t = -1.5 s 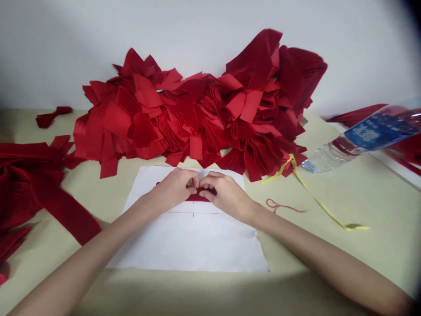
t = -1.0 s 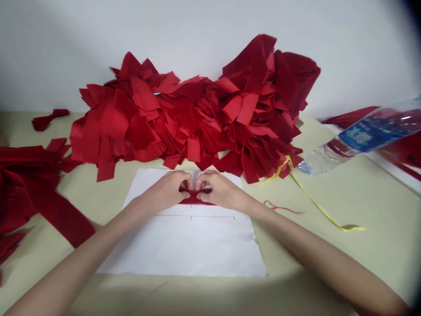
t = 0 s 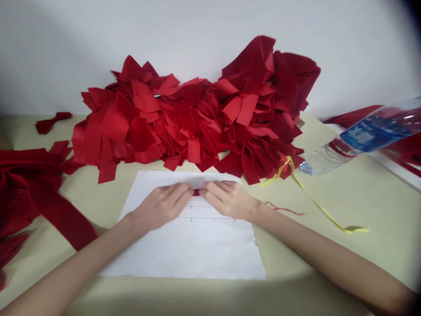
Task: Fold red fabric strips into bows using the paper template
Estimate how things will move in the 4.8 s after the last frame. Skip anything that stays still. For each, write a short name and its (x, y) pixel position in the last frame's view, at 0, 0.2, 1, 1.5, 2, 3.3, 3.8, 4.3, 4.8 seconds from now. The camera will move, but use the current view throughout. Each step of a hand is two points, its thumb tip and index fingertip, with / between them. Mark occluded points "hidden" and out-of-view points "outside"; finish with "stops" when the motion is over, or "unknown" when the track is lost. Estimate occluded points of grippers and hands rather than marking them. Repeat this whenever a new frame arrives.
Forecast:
red fabric strip: (196, 192) (198, 205) (196, 211) (195, 211) (195, 209) (198, 216) (198, 216) (198, 216) (196, 213)
left hand: (186, 193)/(189, 197) (186, 218)/(192, 218) (189, 208)/(191, 219) (185, 205)/(187, 217) (182, 221)/(184, 232) (188, 216)/(187, 226) (184, 223)/(187, 231) (192, 216)/(186, 229) (189, 212)/(190, 221)
right hand: (207, 191)/(205, 199) (208, 215)/(208, 219) (201, 211)/(197, 213) (203, 206)/(201, 211) (204, 211)/(204, 215) (204, 212)/(207, 219) (209, 216)/(206, 217) (202, 213)/(210, 216) (199, 213)/(203, 211)

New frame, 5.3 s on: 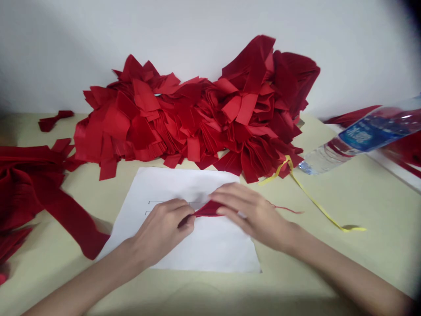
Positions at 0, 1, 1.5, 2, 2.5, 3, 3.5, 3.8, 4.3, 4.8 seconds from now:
thin red thread: (284, 208) (262, 203) (202, 218) (203, 219) (203, 220) (206, 213) (208, 210) (203, 217) (223, 187) (170, 174)
left hand: (187, 215)/(192, 224) (194, 207)/(195, 216) (203, 216)/(204, 221) (200, 219)/(201, 226) (200, 219)/(202, 224) (194, 207)/(197, 219) (198, 208)/(197, 221) (199, 208)/(205, 216) (196, 210)/(199, 219) (195, 204)/(199, 214)
right hand: (224, 207)/(212, 200) (265, 206)/(262, 207) (204, 216)/(204, 222) (208, 220)/(204, 225) (206, 222)/(202, 226) (211, 210)/(211, 221) (204, 215)/(205, 207) (204, 214)/(205, 224) (228, 178)/(230, 187) (168, 162)/(171, 176)

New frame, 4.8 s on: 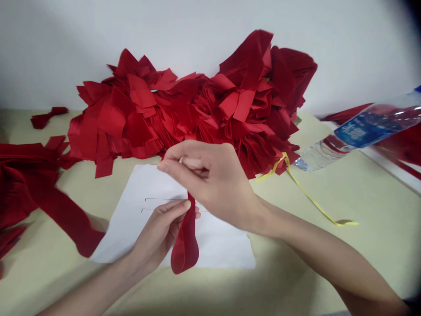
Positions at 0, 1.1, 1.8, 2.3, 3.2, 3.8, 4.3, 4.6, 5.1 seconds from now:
red fabric strip: (191, 207) (183, 198) (185, 200) (186, 201) (190, 205) (186, 205) (187, 223) (210, 298) (185, 212)
thin red thread: (162, 167) (185, 193) (187, 195) (188, 192) (193, 202) (194, 202) (198, 213) (203, 272) (196, 214)
left hand: (192, 200)/(196, 210) (184, 195)/(191, 195) (187, 195)/(193, 198) (187, 196)/(192, 199) (191, 201)/(193, 207) (189, 200)/(191, 211) (188, 218)/(191, 230) (210, 295)/(203, 289) (188, 208)/(188, 219)
right hand: (162, 157)/(166, 171) (186, 189)/(185, 195) (187, 193)/(189, 198) (187, 189)/(190, 194) (190, 202)/(196, 202) (194, 200)/(199, 204) (199, 215)/(199, 213) (199, 260)/(197, 257) (203, 215)/(203, 222)

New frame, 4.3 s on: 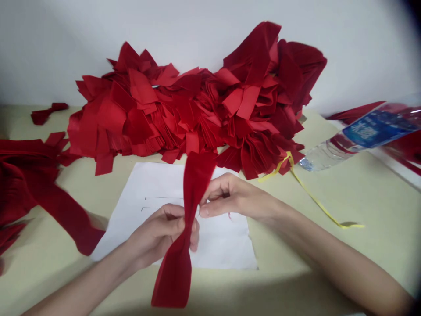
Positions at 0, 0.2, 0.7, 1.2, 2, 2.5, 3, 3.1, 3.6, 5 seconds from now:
red fabric strip: (188, 225) (212, 303) (186, 213) (191, 217) (197, 275) (197, 285) (182, 267) (188, 261) (190, 300) (194, 298)
thin red thread: (200, 214) (205, 275) (198, 215) (196, 224) (200, 233) (199, 241) (194, 236) (192, 251) (189, 263) (197, 273)
left hand: (189, 219)/(192, 232) (211, 300)/(205, 292) (189, 209)/(189, 220) (194, 220)/(192, 229) (199, 268)/(192, 277) (193, 270)/(190, 281) (181, 273)/(181, 272) (190, 255)/(188, 265) (181, 304)/(183, 298) (191, 305)/(189, 299)
right hand: (201, 216)/(201, 214) (200, 263)/(198, 259) (205, 216)/(204, 223) (209, 223)/(206, 236) (199, 220)/(201, 221) (201, 223)/(201, 226) (194, 229)/(196, 231) (197, 242)/(198, 251) (189, 252)/(193, 247) (203, 271)/(197, 266)

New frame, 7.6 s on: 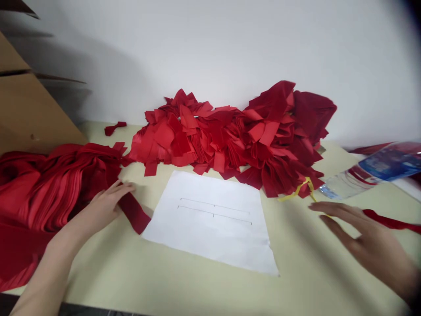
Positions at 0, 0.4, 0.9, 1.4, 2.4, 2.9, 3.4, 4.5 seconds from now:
red fabric strip: (124, 200) (187, 193) (224, 201) (223, 197) (246, 191) (254, 237) (238, 220) (233, 197)
left hand: (119, 200)/(137, 190) (164, 191)/(170, 185) (188, 204)/(174, 206) (179, 191)/(173, 194) (235, 218)/(238, 209) (228, 245)/(237, 246) (195, 210)/(203, 216) (197, 191)/(190, 205)

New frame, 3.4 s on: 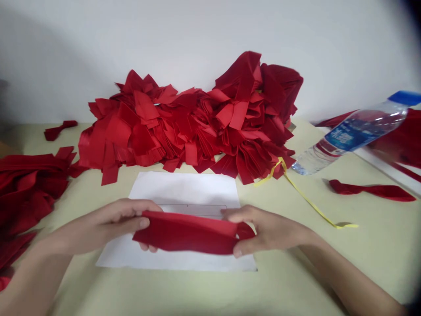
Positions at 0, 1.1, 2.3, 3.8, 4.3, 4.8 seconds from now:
red fabric strip: (192, 233) (195, 199) (202, 192) (202, 213) (185, 202) (190, 205)
left hand: (152, 221)/(167, 224) (160, 194)/(154, 211) (162, 189)/(161, 189) (203, 234)/(200, 241) unknown
right hand: (234, 252)/(230, 238) (234, 192)/(233, 200) (242, 186)/(245, 190) (198, 249)/(207, 244) (266, 186)/(262, 186) (275, 191)/(263, 192)

